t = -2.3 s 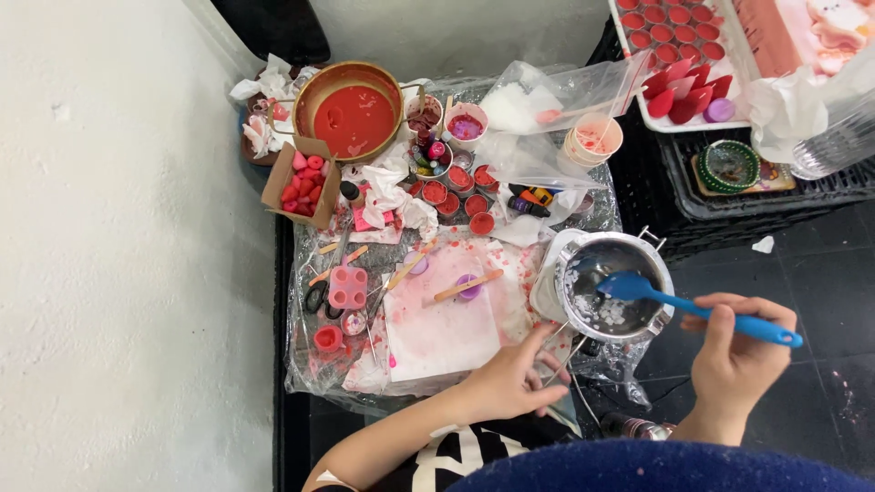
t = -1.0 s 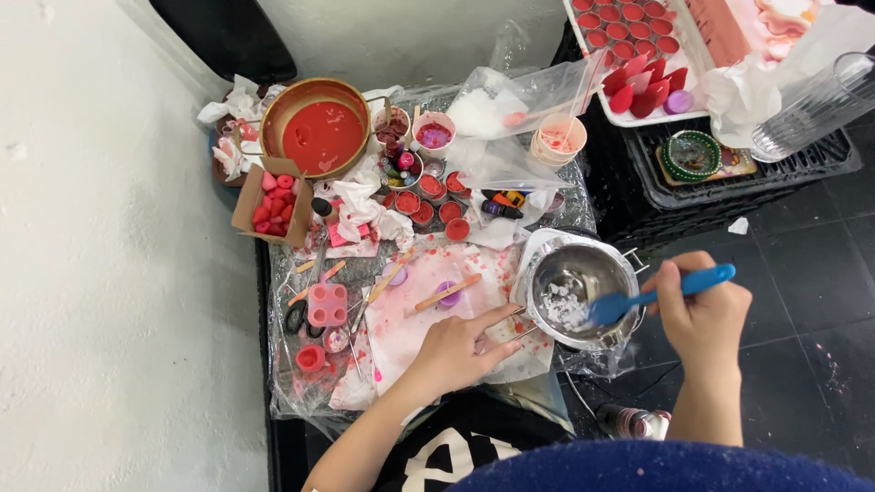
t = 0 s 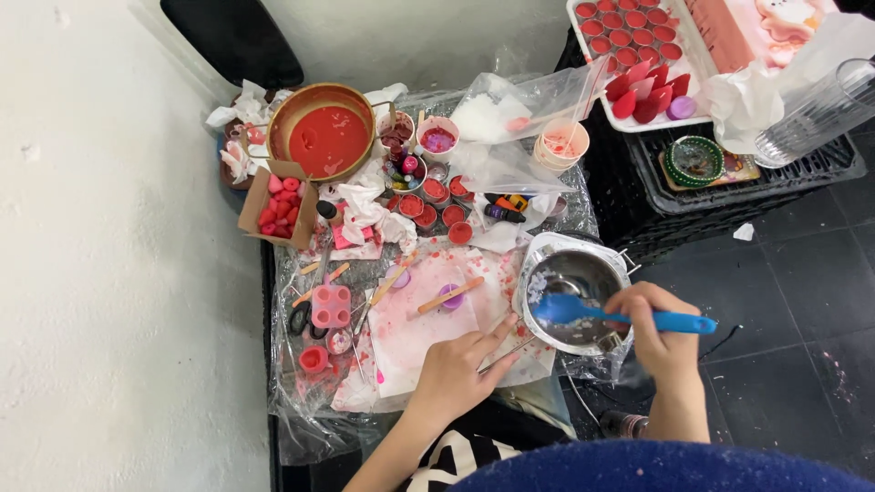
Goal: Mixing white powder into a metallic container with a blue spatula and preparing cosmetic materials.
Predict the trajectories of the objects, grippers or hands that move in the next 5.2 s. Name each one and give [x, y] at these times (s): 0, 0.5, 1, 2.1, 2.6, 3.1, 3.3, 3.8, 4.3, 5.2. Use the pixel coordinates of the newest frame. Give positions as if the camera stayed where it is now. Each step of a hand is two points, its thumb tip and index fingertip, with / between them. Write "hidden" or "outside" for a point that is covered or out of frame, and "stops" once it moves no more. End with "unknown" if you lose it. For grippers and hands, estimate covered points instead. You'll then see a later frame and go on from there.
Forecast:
blue silicone spatula: [622, 317] [647, 286] [668, 292] [650, 323] [649, 299] [641, 288] [653, 315] [649, 314] [636, 316] [661, 297]
right hand: [638, 293]/[623, 300] [638, 285]/[646, 275] [653, 283]/[660, 278] [632, 300]/[633, 301] [632, 292]/[652, 275] [622, 284]/[630, 277] [638, 294]/[641, 298] [620, 299]/[615, 308] [631, 286]/[629, 289] [635, 287]/[644, 280]

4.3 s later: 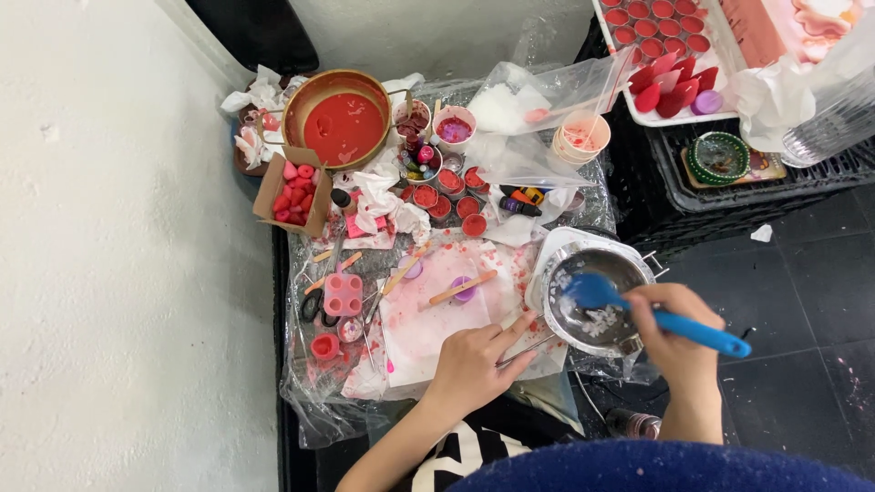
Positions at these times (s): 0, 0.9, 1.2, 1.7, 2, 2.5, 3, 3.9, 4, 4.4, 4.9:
blue silicone spatula: [654, 317] [681, 299] [642, 312] [682, 307] [679, 310] [687, 308] [688, 309] [683, 301] [681, 300] [673, 301] [668, 302]
purple candle with wick: [412, 268] [412, 268] [412, 268] [412, 268] [412, 268] [425, 276] [432, 292] [424, 306] [421, 302] [415, 289] [407, 287]
left hand: [533, 355]/[534, 309] [531, 356]/[532, 311] [530, 356]/[531, 311] [436, 324]/[435, 321] [421, 286]/[393, 257] [427, 291]/[418, 263] [428, 310]/[430, 273] [432, 330]/[424, 293] [426, 328]/[419, 292] [404, 295]/[418, 281] [411, 300]/[396, 271]
right hand: [650, 287]/[647, 289] [653, 288]/[663, 281] [621, 317]/[621, 311] [658, 296]/[661, 295] [653, 298]/[658, 297] [661, 297]/[664, 299] [664, 297]/[667, 298] [671, 291]/[680, 286] [667, 288]/[674, 287] [660, 290]/[660, 295] [658, 293]/[661, 295]

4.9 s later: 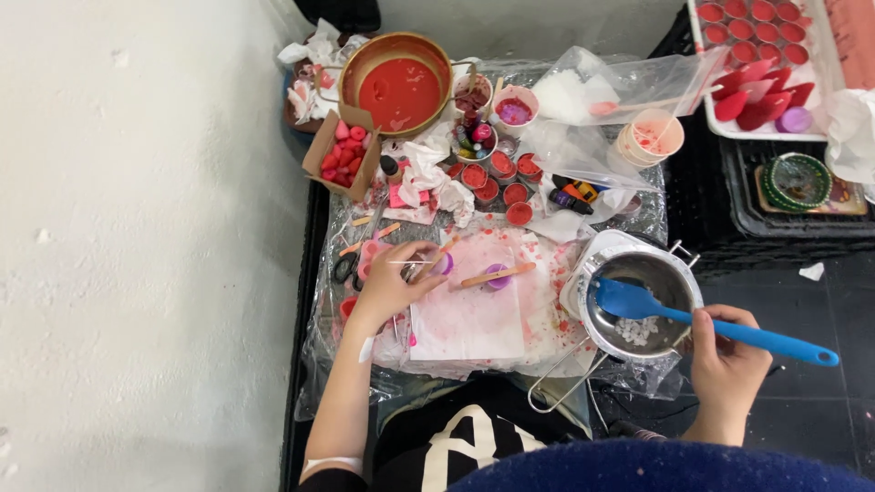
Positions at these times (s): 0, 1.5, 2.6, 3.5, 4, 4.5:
blue silicone spatula: [708, 324] [720, 342] [725, 327] [710, 344] [694, 331] [673, 305]
left hand: [443, 278]/[432, 246] [535, 340]/[528, 293] [545, 342]/[553, 301] stops
right hand: [699, 314]/[701, 316] [724, 336]/[726, 327] [726, 297]/[713, 314] [686, 306]/[675, 317] [675, 300]/[670, 312] [674, 306]/[673, 295]

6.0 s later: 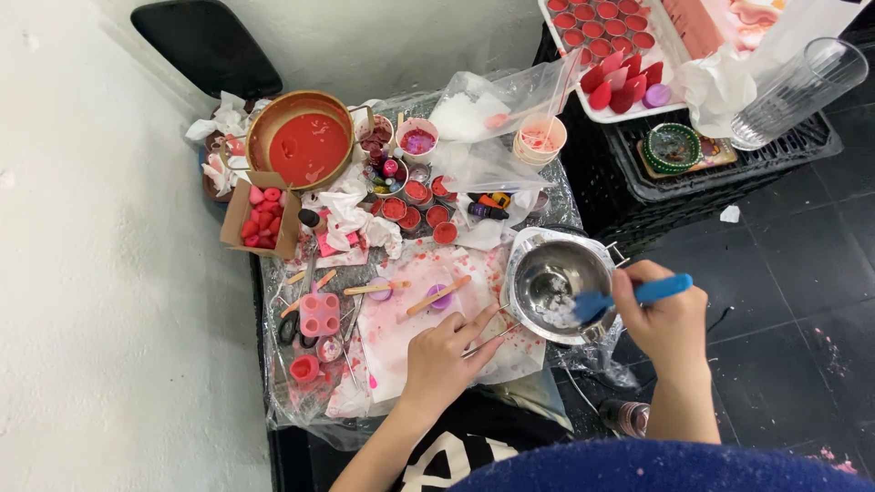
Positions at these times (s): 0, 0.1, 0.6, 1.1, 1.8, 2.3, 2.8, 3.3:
blue silicone spatula: [629, 297] [624, 314] [634, 296] [630, 282] [608, 285] [595, 278] [621, 280] [612, 297]
right hand: [620, 269]/[622, 277] [606, 287]/[606, 302] [625, 270]/[613, 287] [619, 260]/[609, 282] [589, 268]/[586, 285] [577, 282]/[576, 279] [601, 260]/[613, 276] [578, 284]/[577, 295]

